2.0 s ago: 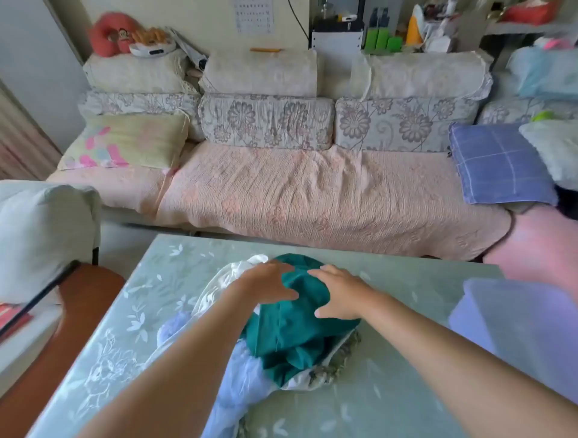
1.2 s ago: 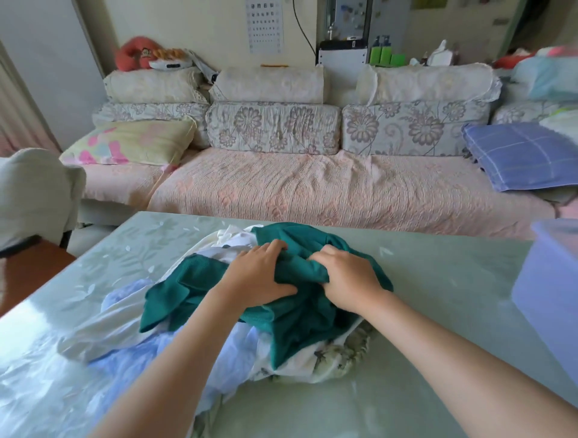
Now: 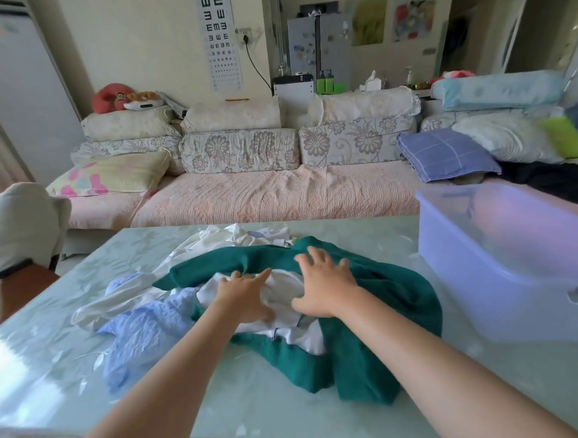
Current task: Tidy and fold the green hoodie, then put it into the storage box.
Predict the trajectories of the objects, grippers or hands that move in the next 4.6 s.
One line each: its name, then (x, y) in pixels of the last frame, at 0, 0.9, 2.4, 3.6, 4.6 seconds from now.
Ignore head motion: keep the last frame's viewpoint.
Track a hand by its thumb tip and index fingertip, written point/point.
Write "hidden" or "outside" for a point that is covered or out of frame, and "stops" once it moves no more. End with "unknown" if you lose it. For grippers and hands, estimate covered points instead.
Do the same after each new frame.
green hoodie: (330, 312) (398, 317) (416, 302) (416, 302) (321, 308)
pile of white, blue and floral clothes: (176, 303) (176, 303) (98, 297) (135, 290) (135, 290)
left hand: (271, 315)/(270, 270) (298, 315)/(302, 319) (180, 283)/(180, 261) (281, 281)/(284, 255) (249, 277)/(256, 263)
right hand: (292, 301)/(300, 253) (318, 285)/(303, 258) (194, 274)/(198, 256) (302, 278)/(297, 262) (318, 278)/(319, 242)

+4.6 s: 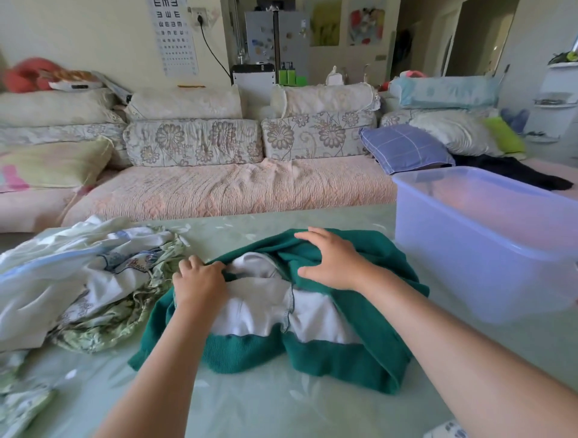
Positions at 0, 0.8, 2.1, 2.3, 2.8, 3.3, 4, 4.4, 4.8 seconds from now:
green hoodie: (294, 307) (290, 295) (279, 303) (267, 294) (263, 307) (239, 302) (245, 300) (246, 292) (254, 307)
left hand: (214, 275)/(221, 259) (222, 279)/(240, 273) (294, 261)/(295, 201) (207, 234)/(224, 211) (268, 257)/(270, 217) (133, 277)/(171, 229) (172, 214)/(174, 212) (185, 204)/(160, 183) (236, 294)/(237, 247)
right hand: (299, 270)/(297, 229) (380, 262)/(360, 236) (298, 214)/(292, 199) (291, 249)/(295, 209) (285, 239)/(277, 239) (266, 264)/(279, 229) (247, 245)/(277, 198) (235, 185)/(242, 177) (252, 249)/(255, 252)

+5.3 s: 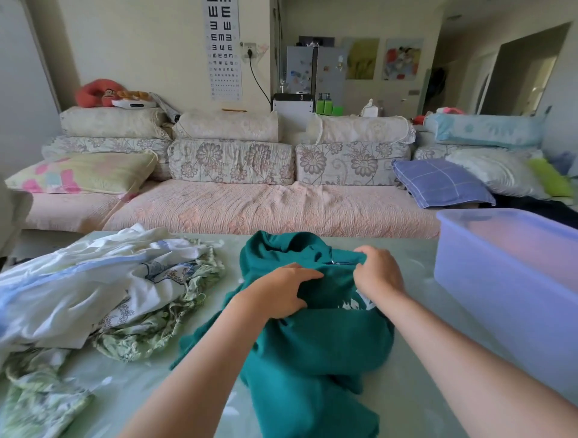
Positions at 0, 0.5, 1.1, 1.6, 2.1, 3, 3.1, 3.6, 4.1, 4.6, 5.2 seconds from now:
green hoodie: (307, 325) (334, 342) (303, 333) (292, 348) (283, 342) (291, 325) (287, 314) (282, 319) (276, 322) (260, 324) (257, 316)
left hand: (305, 302)/(321, 269) (317, 300)/(318, 269) (226, 251)/(249, 232) (267, 265)/(294, 226) (209, 290)/(221, 278) (257, 231)/(261, 229) (252, 219)/(251, 210) (312, 274)/(310, 260) (250, 278)/(288, 283) (227, 263)/(244, 237) (239, 306)/(257, 298)
right hand: (366, 264)/(355, 250) (374, 348)/(372, 331) (337, 307)/(335, 271) (286, 257)/(280, 241) (339, 310)/(327, 287) (334, 241)/(338, 241) (339, 226)/(340, 217) (316, 268)/(317, 248) (323, 301)/(306, 271) (294, 275)/(280, 223) (348, 323)/(311, 299)

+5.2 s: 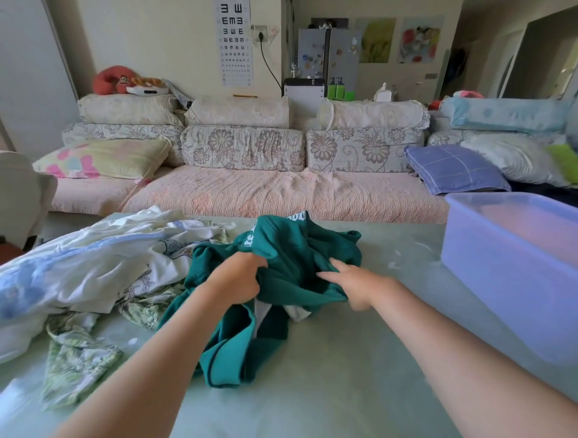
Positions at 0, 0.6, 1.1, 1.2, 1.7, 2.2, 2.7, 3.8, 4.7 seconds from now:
green hoodie: (266, 289) (288, 303) (282, 311) (279, 313) (288, 309) (293, 336) (311, 348) (307, 336) (303, 326)
left hand: (249, 278)/(266, 272) (245, 250)/(284, 235) (349, 354)/(351, 344) (346, 388)/(344, 360) (318, 363)/(331, 373) (339, 356)/(336, 288) (323, 432)/(340, 412) (312, 279)/(324, 254) (298, 231)/(306, 234)
right hand: (352, 298)/(318, 276) (357, 254)/(352, 245) (387, 319)/(381, 311) (378, 333)/(381, 328) (397, 365)/(366, 312) (390, 348)/(384, 306) (430, 409)/(426, 397) (365, 263)/(377, 259) (333, 247)/(332, 243)

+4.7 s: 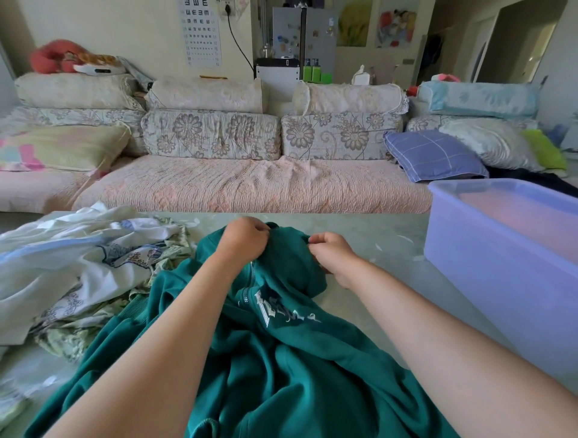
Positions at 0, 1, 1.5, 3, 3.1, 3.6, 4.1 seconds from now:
green hoodie: (271, 343) (263, 341) (291, 334) (291, 343) (292, 344) (293, 345) (299, 343)
left hand: (264, 230)/(273, 233) (215, 225)/(226, 204) (311, 236)/(324, 215) (318, 274)/(314, 252) (334, 305)/(328, 272) (287, 257)/(307, 261) (302, 289)/(306, 267)
right hand: (305, 247)/(304, 241) (287, 252)/(280, 253) (326, 239)/(322, 228) (419, 275)/(406, 249) (391, 280)/(364, 249) (357, 292)/(323, 269) (365, 264)/(354, 249)

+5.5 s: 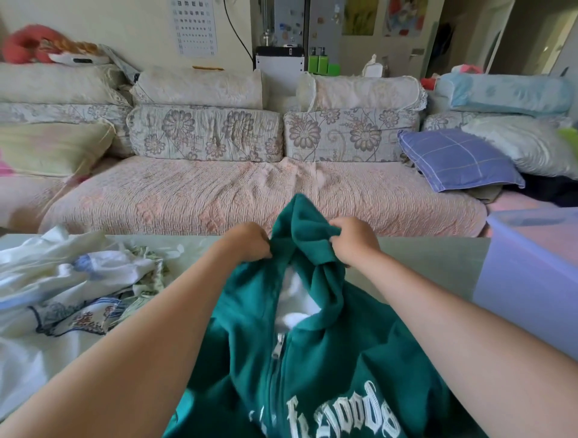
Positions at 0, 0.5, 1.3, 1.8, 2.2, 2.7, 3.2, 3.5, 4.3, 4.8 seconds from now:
green hoodie: (303, 361) (302, 368) (324, 360) (303, 370) (283, 394) (305, 405) (290, 408) (283, 405) (288, 418) outside
left hand: (268, 253)/(266, 247) (264, 296)/(260, 265) (269, 265)/(264, 244) (198, 329)/(174, 345) (192, 347)/(189, 324) (223, 368)/(206, 387) (180, 316)/(193, 331) (107, 266)/(105, 240) (120, 333)/(153, 312) outside
right hand: (337, 239)/(326, 235) (347, 279)/(339, 256) (364, 260)/(346, 238) (224, 335)/(231, 297) (237, 309)/(217, 308) (281, 307)/(263, 305) (235, 292)/(233, 291) (214, 271)/(216, 263) (219, 348)/(220, 318) outside

